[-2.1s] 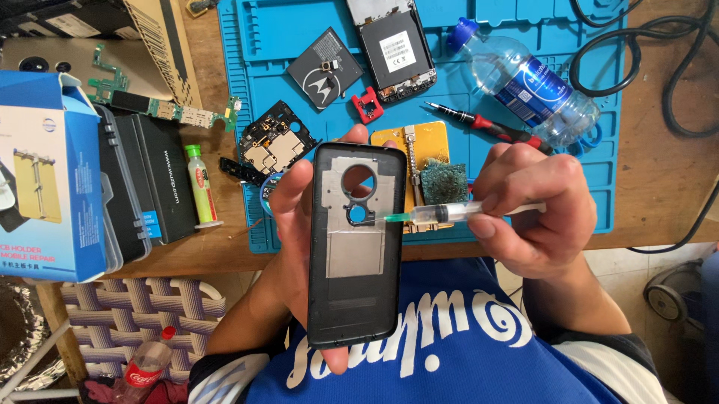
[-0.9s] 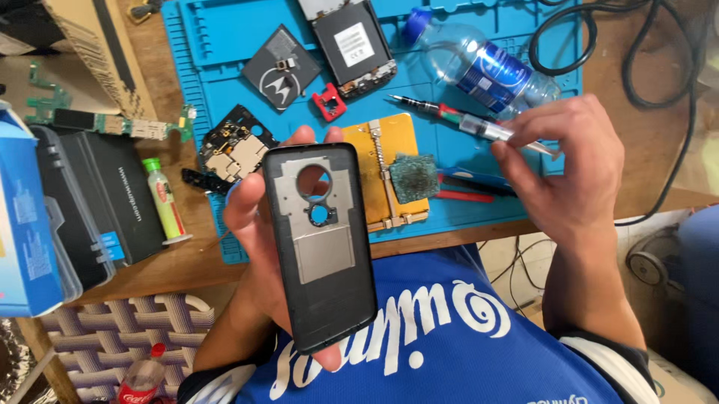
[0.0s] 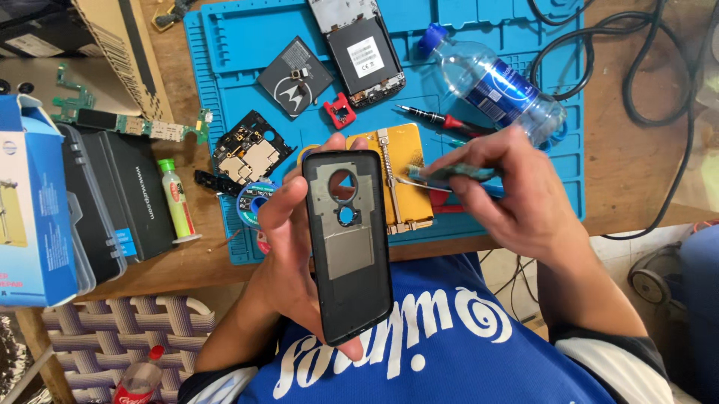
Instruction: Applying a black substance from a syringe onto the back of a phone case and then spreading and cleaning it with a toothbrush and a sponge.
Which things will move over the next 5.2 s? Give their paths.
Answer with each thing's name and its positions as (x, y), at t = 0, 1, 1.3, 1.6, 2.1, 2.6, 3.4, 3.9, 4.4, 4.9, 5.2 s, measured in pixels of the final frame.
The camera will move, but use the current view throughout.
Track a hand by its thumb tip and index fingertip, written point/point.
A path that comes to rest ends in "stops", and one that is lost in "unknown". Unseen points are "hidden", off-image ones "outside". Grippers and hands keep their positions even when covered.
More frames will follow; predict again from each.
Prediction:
black phone back cover: (348, 245) (352, 243) (359, 243) (358, 245) (354, 246) (356, 238) (357, 238) (364, 243) (349, 243) (360, 242) (358, 239)
green cleaning sponge: (455, 173) (386, 199) (394, 204) (379, 216) (360, 218) (371, 209) (367, 238) (376, 233) (348, 233) (359, 199) (352, 210)
left hand: (349, 359)/(301, 189) (357, 354)/(309, 189) (363, 351)/(319, 186) (363, 355)/(318, 190) (357, 358)/(319, 192) (377, 345)/(321, 196) (368, 347)/(313, 187) (367, 352)/(319, 191) (365, 349)/(306, 190) (371, 348)/(307, 190) (375, 346)/(306, 193)
right hand: (456, 182)/(454, 169) (387, 214)/(379, 182) (386, 211)/(395, 205) (372, 223)/(381, 216) (366, 238)/(366, 222) (365, 225)/(377, 206) (376, 247)/(375, 232) (383, 248)/(387, 222) (358, 246)/(357, 219) (374, 215)/(372, 192) (363, 228)/(365, 205)

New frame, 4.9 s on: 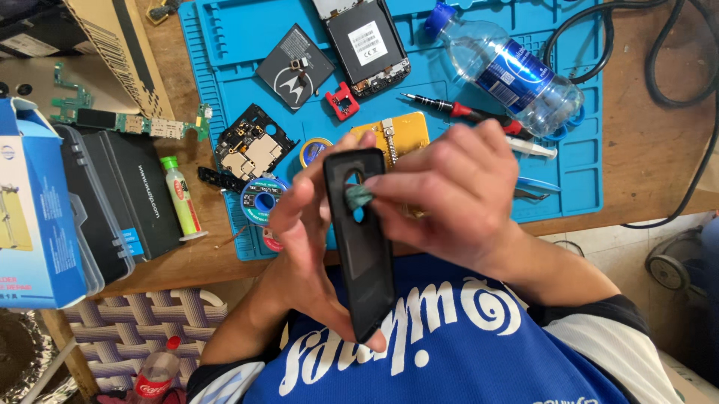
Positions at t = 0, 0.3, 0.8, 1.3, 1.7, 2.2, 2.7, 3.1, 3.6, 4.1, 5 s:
black phone back cover: (361, 242) (359, 239) (347, 234) (356, 242) (363, 243) (359, 245) (357, 239) (386, 233) (392, 232) (402, 226) (410, 236)
green cleaning sponge: (358, 198) (351, 209) (346, 242) (363, 198) (368, 207) (380, 210) (358, 220) hidden hidden hidden hidden
left hand: (376, 349)/(301, 191) (380, 346)/(300, 195) (375, 347)/(286, 202) (377, 354)/(294, 205) (385, 351)/(301, 212) (377, 355)/(292, 211) (385, 348)/(298, 215) (407, 319)/(346, 218) (425, 315)/(384, 203) (424, 301)/(410, 196) (436, 317)/(429, 196)
right hand: (375, 214)/(373, 189) (364, 227)/(366, 202) (361, 247)/(360, 227) (364, 220)/(368, 189) (376, 216)/(387, 199) (383, 223)/(396, 204) (363, 232)/(381, 218) (385, 215)/(398, 217) (406, 203)/(428, 202) (403, 195)/(404, 183) (409, 202)/(422, 174)

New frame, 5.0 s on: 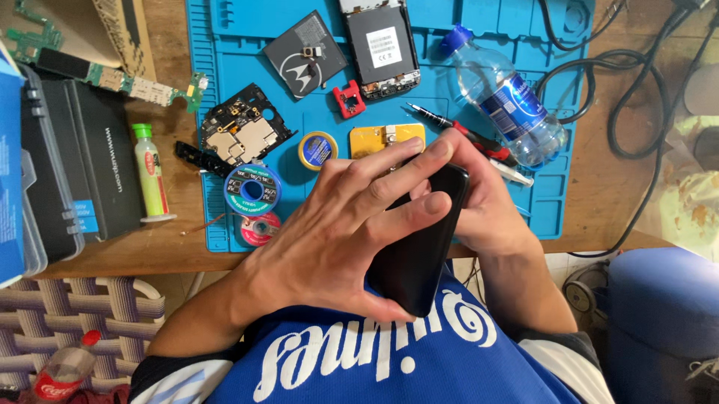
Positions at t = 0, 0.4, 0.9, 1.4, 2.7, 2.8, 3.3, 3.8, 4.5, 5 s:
black phone back cover: (416, 242) (422, 245) (423, 229) (420, 229) (414, 204) (396, 224) (381, 257) (368, 267) (377, 268) (424, 280)
green cleaning sponge: hidden (411, 222) (407, 200) hidden (414, 181) (395, 198) (370, 217) (373, 226) (456, 195) (427, 208)
left hand: (425, 325)/(449, 206) (431, 344)/(442, 190) (430, 335)/(419, 165) (433, 319)/(435, 182) (412, 332)/(340, 176) (404, 312)/(343, 194) (392, 364)/(312, 207) (323, 250)/(328, 174) (374, 391)/(314, 197) (414, 389)/(390, 222)
right hand: (421, 209)/(431, 183) (433, 233)/(476, 233) (424, 230)/(436, 203) (429, 201)/(409, 181) (456, 210)/(445, 229) (440, 221)/(430, 240) (414, 240)/(404, 245) (373, 233)/(368, 212) (451, 218)/(475, 195) (437, 221)/(437, 197)

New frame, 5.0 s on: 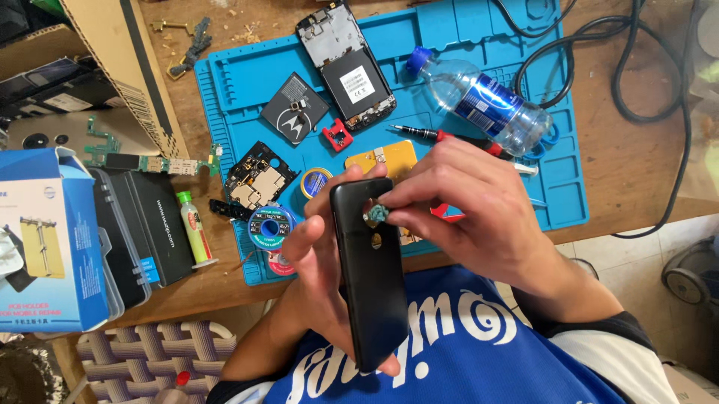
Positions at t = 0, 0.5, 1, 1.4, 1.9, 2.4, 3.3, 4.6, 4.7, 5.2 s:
black phone back cover: (371, 274) (387, 240) (378, 236) (378, 229) (378, 230) (393, 266) (388, 248) (391, 251) (399, 261) (393, 266)
green cleaning sponge: (377, 213) (384, 215) (375, 210) (374, 214) (370, 250) (373, 222) (383, 298) (374, 286) (388, 200) (383, 235)
left hand: (390, 375)/(313, 229) (426, 294)/(365, 266) (435, 294)/(339, 266) (430, 280)/(350, 262) (416, 279)/(338, 251) (405, 362)/(330, 212) (415, 346)/(329, 213) (413, 351)/(338, 204) (420, 352)/(353, 210) (406, 360)/(337, 205)
right hand: (388, 222)/(386, 202) (395, 220)/(398, 217) (389, 211)/(385, 212) (389, 225)/(388, 223) (389, 244)/(378, 239) (388, 224)/(381, 214) (392, 279)/(387, 272) (392, 269)/(385, 268) (394, 215)/(395, 217) (399, 228)/(399, 225)

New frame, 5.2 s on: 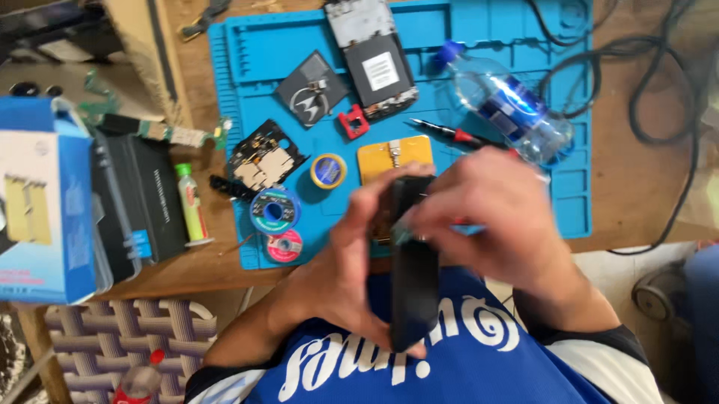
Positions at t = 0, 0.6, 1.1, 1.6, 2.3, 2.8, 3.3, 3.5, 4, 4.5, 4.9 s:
black phone back cover: (413, 264) (406, 253) (417, 273) (377, 257) (378, 228) (376, 205) (394, 180) (433, 179) (235, 305) (239, 324) (214, 322)
green cleaning sponge: (402, 230) (401, 299) (417, 183) (401, 349) (452, 230) hidden hidden hidden hidden hidden hidden
left hand: (414, 360)/(367, 195) (410, 357)/(356, 192) (406, 372)/(360, 204) (330, 230)/(347, 178) (365, 278)/(314, 170) (427, 280)/(351, 212) (433, 239)/(430, 209) (403, 328)/(381, 265) (183, 341)/(255, 207) (189, 351)/(306, 252) (174, 363)/(277, 262)
right hand: (421, 225)/(418, 221) (423, 279)/(409, 273) (438, 188)/(433, 188) (431, 341)/(403, 334) (458, 230)/(456, 218) (459, 217)/(465, 206) (416, 234)/(423, 190) (428, 209)/(444, 168) (340, 260)/(354, 252) (250, 197)/(253, 186) (217, 213)/(209, 178)

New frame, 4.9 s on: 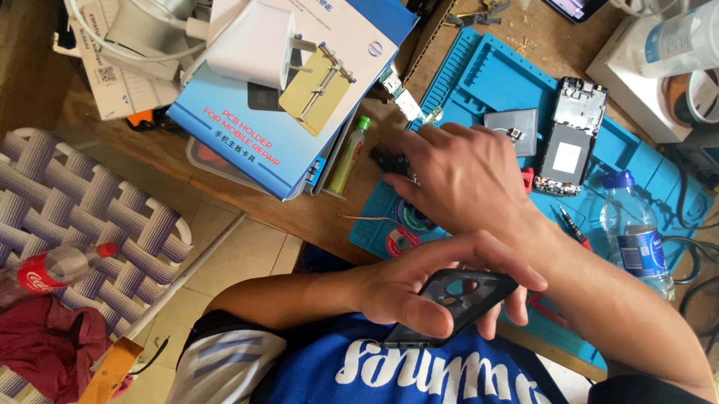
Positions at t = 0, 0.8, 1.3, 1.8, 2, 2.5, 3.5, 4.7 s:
black phone back cover: (455, 305) (483, 303) (510, 238) (509, 252) (509, 262) (518, 295) (486, 291) (491, 294)
narrow black phone board: (392, 163) (520, 204) (528, 273) (486, 272) (482, 273) (478, 282) (458, 285) (463, 285)
phone motherboard with metal shields: (436, 157) (436, 157) (436, 157) (436, 157) (436, 157) (436, 157) (438, 157) (514, 161)
left hand: (443, 331)/(534, 287) (426, 294)/(505, 245) (476, 186)/(525, 144) (468, 193)/(538, 176) (471, 204)/(542, 191) (485, 232)/(557, 239) (468, 236)/(550, 262) (474, 235)/(550, 257)
right hand: (387, 182)/(400, 148) (547, 208)/(549, 226) (562, 284)/(557, 288) (515, 294)/(522, 282) (504, 299)/(514, 278) (501, 299)/(512, 279) (448, 197)/(460, 125) (519, 207)/(533, 138)

